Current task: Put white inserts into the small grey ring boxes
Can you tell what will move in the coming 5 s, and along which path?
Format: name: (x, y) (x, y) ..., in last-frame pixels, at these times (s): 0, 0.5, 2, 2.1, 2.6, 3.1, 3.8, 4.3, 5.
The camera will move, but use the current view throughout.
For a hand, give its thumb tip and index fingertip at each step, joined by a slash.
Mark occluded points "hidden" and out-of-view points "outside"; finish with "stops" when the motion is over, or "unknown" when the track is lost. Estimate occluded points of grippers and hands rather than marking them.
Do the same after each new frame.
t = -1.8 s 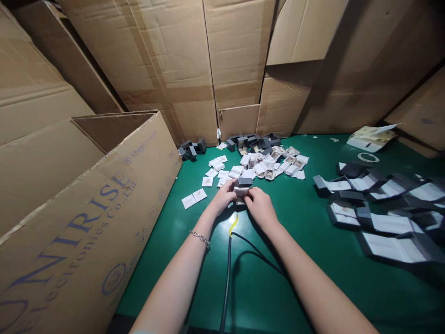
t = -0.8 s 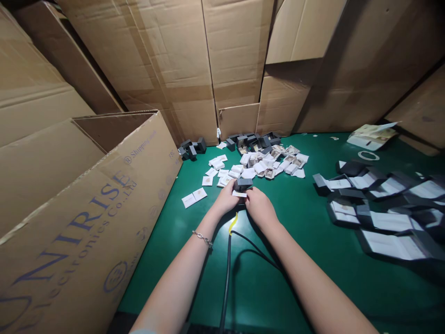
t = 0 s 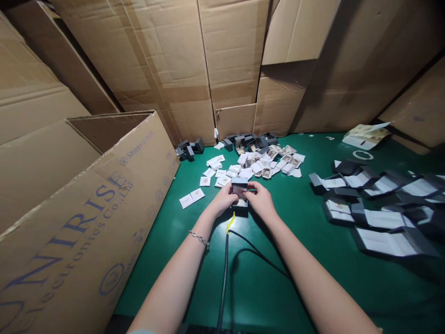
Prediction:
small grey ring box: (240, 197) (242, 197) (242, 196) (241, 196) (241, 195) (233, 185) (229, 193) (246, 183) (239, 192)
left hand: (239, 199)/(243, 188) (243, 191)/(245, 187) (248, 192)/(245, 186) (246, 191)/(243, 187) (245, 192)/(242, 190) (230, 181)/(233, 178) (235, 184)/(233, 184) (225, 175)/(236, 178) (244, 191)/(244, 183)
right hand: (242, 190)/(243, 186) (243, 191)/(240, 187) (241, 198)/(237, 187) (241, 198)/(237, 188) (242, 199)/(238, 188) (231, 200)/(238, 179) (234, 204)/(232, 182) (249, 188)/(263, 171) (230, 191)/(225, 181)

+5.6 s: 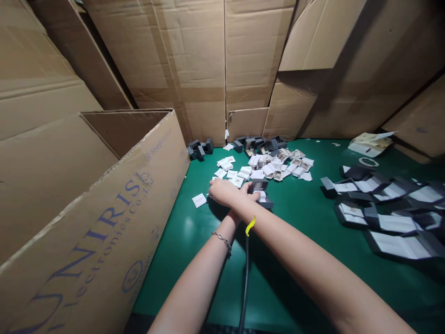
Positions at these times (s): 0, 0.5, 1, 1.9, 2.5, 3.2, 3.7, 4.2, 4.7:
small grey ring box: (260, 194) (258, 197) (260, 193) (265, 201) (265, 200) (267, 203) (264, 199) (263, 201) (263, 203)
flat white lid insert: (236, 188) (259, 184) (271, 184) (262, 191) (263, 192) (264, 197) (263, 190) stops
left hand: (259, 195)/(256, 184) (260, 195)/(258, 185) (262, 196)/(262, 184) (267, 199)/(264, 186) (268, 203)/(266, 186) (272, 210)/(271, 191) (267, 199)/(266, 188) (265, 193)/(263, 190) (264, 194)/(263, 192)

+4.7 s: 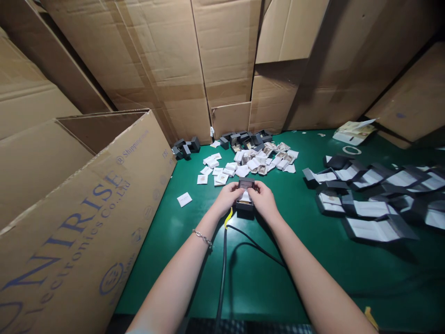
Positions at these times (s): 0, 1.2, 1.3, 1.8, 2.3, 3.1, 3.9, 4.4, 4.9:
small grey ring box: (245, 199) (242, 196) (243, 195) (245, 198) (243, 197) (238, 187) (241, 188) stops
folded white ring insert: hidden hidden hidden hidden hidden (256, 171) (258, 180) (259, 180) (269, 169)
left hand: (245, 190)/(245, 188) (247, 202)/(247, 195) (247, 202)/(247, 194) (247, 204)/(248, 196) (248, 201)/(249, 191) (242, 187)/(237, 179) (231, 183)/(226, 172) (223, 181)/(220, 172) (225, 181)/(224, 174)
right hand: (249, 188)/(246, 184) (246, 190)/(242, 184) (246, 190)/(242, 184) (246, 193)/(242, 188) (243, 190)/(241, 186) (257, 179)/(254, 180) (270, 183)/(263, 177) (273, 186)/(264, 178) (279, 177)/(271, 170)

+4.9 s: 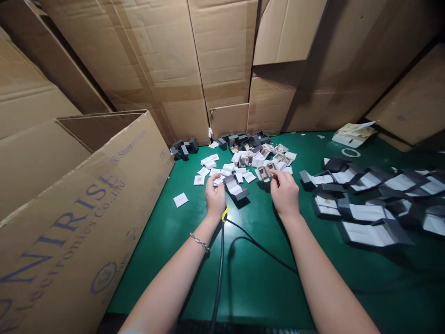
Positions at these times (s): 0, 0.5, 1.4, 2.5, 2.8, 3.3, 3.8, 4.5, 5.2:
folded white ring insert: (265, 171) (236, 178) (232, 187) (246, 186) (237, 191) (235, 193) (236, 193) (230, 190) (259, 177)
left hand: (221, 183)/(220, 175) (230, 185)/(225, 175) (226, 189)/(228, 178) (228, 180)/(236, 187) (223, 177)/(239, 186) (230, 185)/(245, 191) (229, 196)/(242, 186) (230, 199)/(234, 181) (242, 195)/(223, 172)
right hand: (275, 179)/(267, 172) (243, 195)/(237, 187) (238, 196)/(240, 187) (241, 192)/(249, 175) (232, 198)/(238, 180) (230, 202)/(234, 181) (229, 202)/(237, 176) (233, 198)/(232, 183) (256, 180)/(260, 171)

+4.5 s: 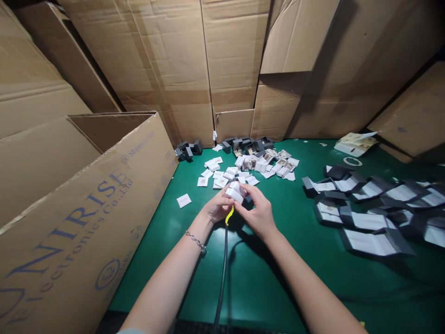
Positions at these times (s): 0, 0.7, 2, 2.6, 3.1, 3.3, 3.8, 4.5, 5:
folded white ring insert: (235, 192) (263, 181) (250, 198) (248, 198) (247, 199) (247, 199) (245, 199) (246, 199) (243, 196)
left hand: (235, 201)/(239, 184) (246, 198)/(228, 175) (249, 210)/(239, 177) (248, 209)/(239, 176) (246, 209)/(239, 177) (247, 209)/(240, 177) (246, 209)/(240, 177) (248, 210)/(240, 177) (244, 206)/(238, 176)
right hand: (238, 201)/(237, 185) (261, 183)/(264, 175) (250, 201)/(249, 193) (247, 201)/(245, 191) (245, 201)/(243, 192) (245, 201)/(243, 192) (245, 201)/(241, 194) (242, 200)/(243, 190) (245, 195)/(242, 189)

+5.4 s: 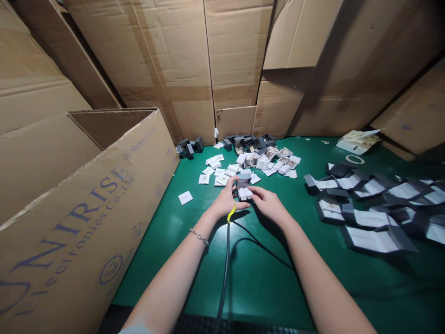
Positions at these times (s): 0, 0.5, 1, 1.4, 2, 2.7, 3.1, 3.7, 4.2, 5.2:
left hand: (248, 204)/(241, 179) (245, 198)/(240, 179) (245, 198)/(234, 171) (245, 201)/(236, 173) (242, 198)/(240, 174) (241, 198)/(237, 175) (243, 198)/(239, 177) (242, 195)/(241, 184) (242, 195)/(241, 185) (234, 189)/(233, 189)

